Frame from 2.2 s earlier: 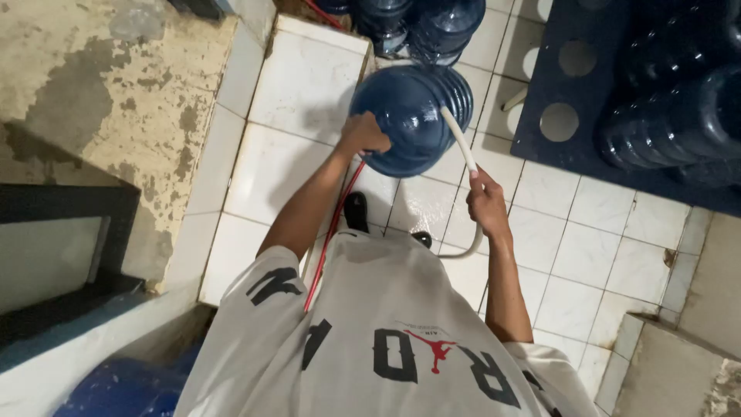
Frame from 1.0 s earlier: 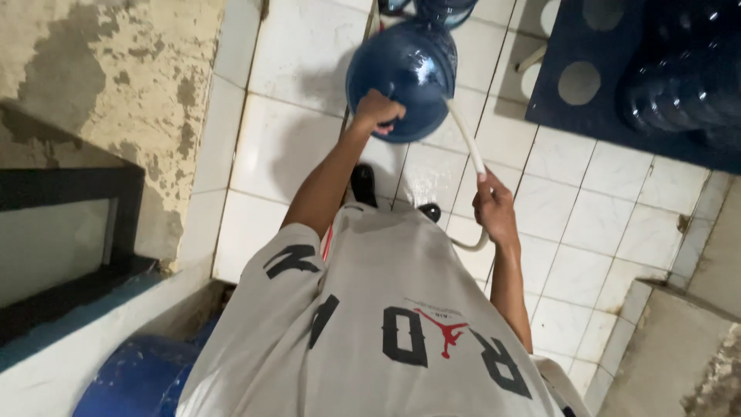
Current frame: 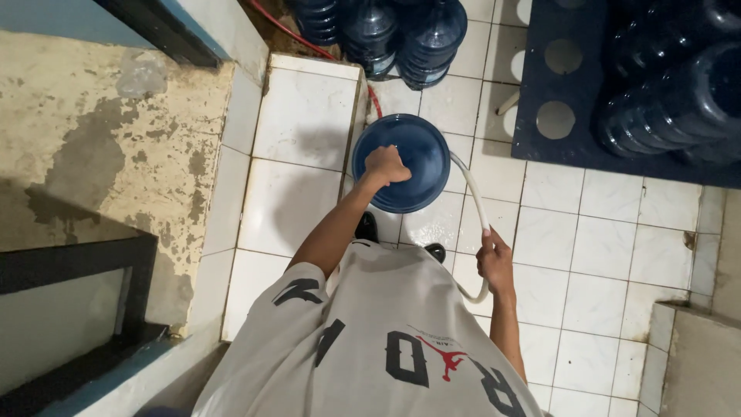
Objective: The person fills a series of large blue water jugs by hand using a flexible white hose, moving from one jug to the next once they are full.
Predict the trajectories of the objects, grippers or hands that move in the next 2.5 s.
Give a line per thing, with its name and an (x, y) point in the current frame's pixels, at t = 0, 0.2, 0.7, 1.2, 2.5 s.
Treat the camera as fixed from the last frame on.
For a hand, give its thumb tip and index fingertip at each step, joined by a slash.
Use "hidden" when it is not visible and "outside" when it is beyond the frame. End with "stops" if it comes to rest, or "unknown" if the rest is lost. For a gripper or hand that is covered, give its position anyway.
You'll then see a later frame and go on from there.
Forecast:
flexible white hose: (482, 214) (484, 217) (478, 225) (486, 250) (673, 354)
large blue water jug: (401, 163) (397, 163) (394, 157) (426, 163) (718, 264)
left hand: (401, 175)/(396, 175) (396, 172)/(393, 169) (404, 168)/(399, 150) (442, 172)/(438, 149) outside
right hand: (486, 229)/(480, 227) (489, 236)/(478, 241) (478, 242)/(472, 244) (487, 270)/(480, 268) (673, 366)/(661, 358)

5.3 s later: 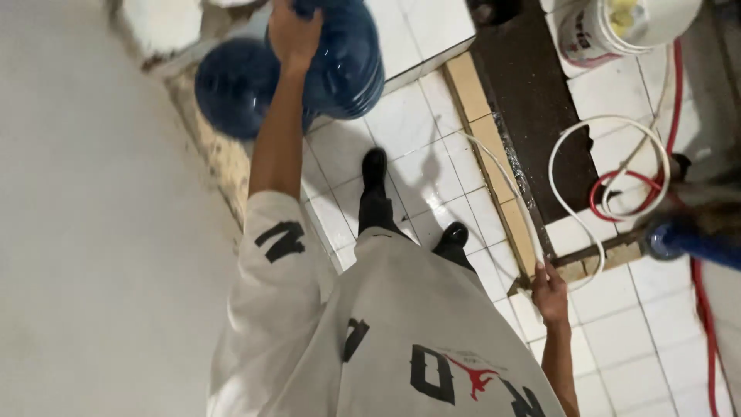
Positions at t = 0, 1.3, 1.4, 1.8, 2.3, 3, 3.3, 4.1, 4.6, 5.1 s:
flexible white hose: (535, 241) (528, 407) outside outside outside outside outside outside outside outside
large blue water jug: hidden (364, 41) (380, 51) hidden hidden hidden hidden hidden hidden hidden
right hand: (534, 259)/(526, 265) (517, 414)/(509, 400) outside outside outside outside outside outside outside outside

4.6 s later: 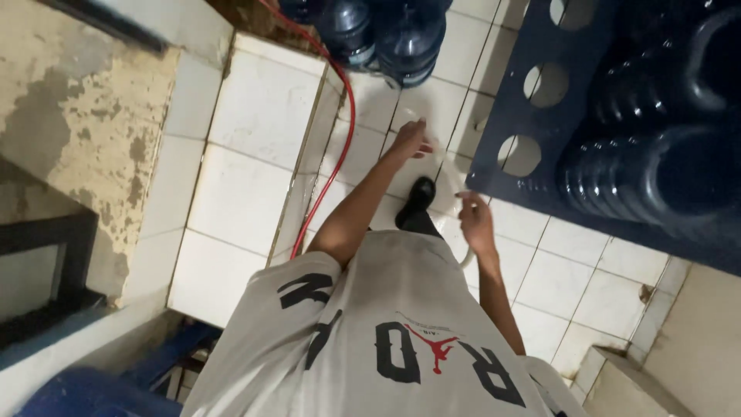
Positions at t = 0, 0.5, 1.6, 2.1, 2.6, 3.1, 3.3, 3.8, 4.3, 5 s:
flexible white hose: (455, 180) (450, 97) (431, 86) (448, 115) (427, 170) (406, 188) (410, 186) (411, 173) (390, 174) (405, 197)
large blue water jug: hidden outside outside outside (355, 98) (396, 118) (396, 110) (373, 116) (374, 135) (390, 116)
left hand: (422, 123)/(424, 130) (407, 16)/(391, 12) outside outside (344, 105)/(344, 96) (394, 128)/(389, 136) (397, 124)/(396, 131) (365, 156)/(358, 146) (364, 159)/(363, 155) (396, 130)/(396, 136)
right hand: (466, 193)/(458, 195) (453, 110)/(451, 119) (430, 97)/(427, 102) (452, 133)/(443, 139) (434, 184)/(435, 181) (409, 197)/(414, 198) (413, 197)/(417, 198) (413, 183)/(418, 185) (392, 183)/(397, 182) (406, 210)/(410, 210)

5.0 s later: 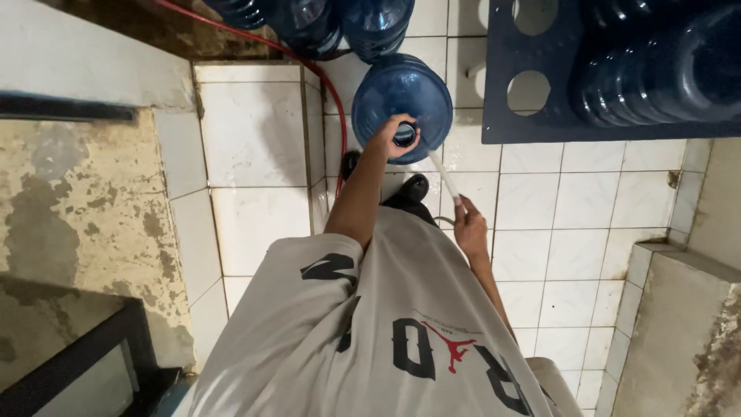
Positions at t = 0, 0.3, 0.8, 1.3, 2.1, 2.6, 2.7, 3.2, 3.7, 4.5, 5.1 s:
flexible white hose: (452, 188) (456, 173) (420, 164) (430, 185) (441, 172) (424, 174) (426, 179) (430, 199) (446, 161) (506, 147) (470, 144)
large blue water jug: (402, 108) (375, 116) (364, 137) (392, 111) (367, 118) (374, 120) (380, 120) (408, 109) (377, 113) (362, 119) (307, 152)
left hand: (413, 120)/(413, 125) (387, 157)/(380, 153) (357, 164)/(348, 154) (397, 129)/(395, 131) (383, 153)/(375, 151) (374, 157)/(369, 153) (386, 149)/(380, 149) (409, 124)/(412, 131) (364, 149)/(360, 137) (255, 173)/(270, 127) (264, 186)/(260, 173)
right hand: (459, 200)/(459, 197) (462, 185)/(463, 183) (429, 174)/(430, 170) (442, 200)/(442, 197) (450, 185)/(448, 182) (432, 186)/(432, 183) (435, 190)/(434, 188) (436, 211)/(438, 208) (452, 173)/(453, 171) (522, 159)/(509, 169) (485, 150)/(475, 158)

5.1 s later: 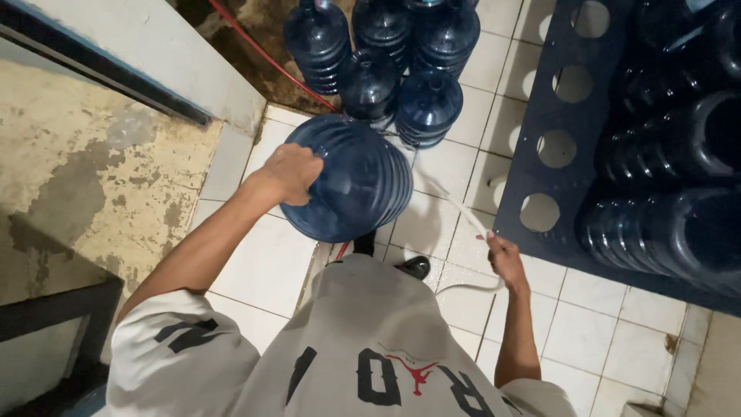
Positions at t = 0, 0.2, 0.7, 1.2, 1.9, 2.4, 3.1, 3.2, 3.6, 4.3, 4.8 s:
flexible white hose: (478, 225) (466, 228) (438, 247) (426, 249) (498, 320) outside outside outside outside outside outside
large blue water jug: (345, 177) (337, 179) (367, 169) (393, 185) (396, 206) (470, 294) outside outside outside outside outside
left hand: (300, 192)/(301, 180) (295, 192)/(297, 184) (339, 185)/(330, 180) (393, 179)/(402, 189) (386, 229)/(382, 221) (467, 303)/(471, 294) outside outside outside outside outside
right hand: (490, 233)/(479, 239) (475, 233)/(465, 239) (448, 254)/(443, 263) (433, 260)/(432, 266) (497, 342)/(483, 337) outside outside outside outside outside outside

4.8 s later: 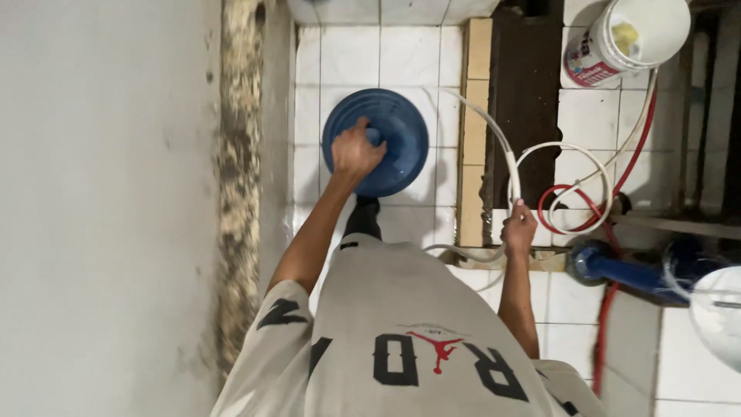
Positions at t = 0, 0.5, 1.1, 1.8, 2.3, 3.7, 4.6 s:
flexible white hose: (515, 185) (520, 128) (572, 89) (538, 131) (474, 176) outside outside
large blue water jug: (375, 142) outside outside outside outside hidden hidden
left hand: (384, 144)/(366, 123) outside outside outside outside (512, 365)/(509, 361) outside
right hand: (521, 200)/(509, 205) (519, 142)/(505, 152) (569, 99)/(548, 109) (529, 126)/(514, 137) (464, 168)/(453, 168) outside outside

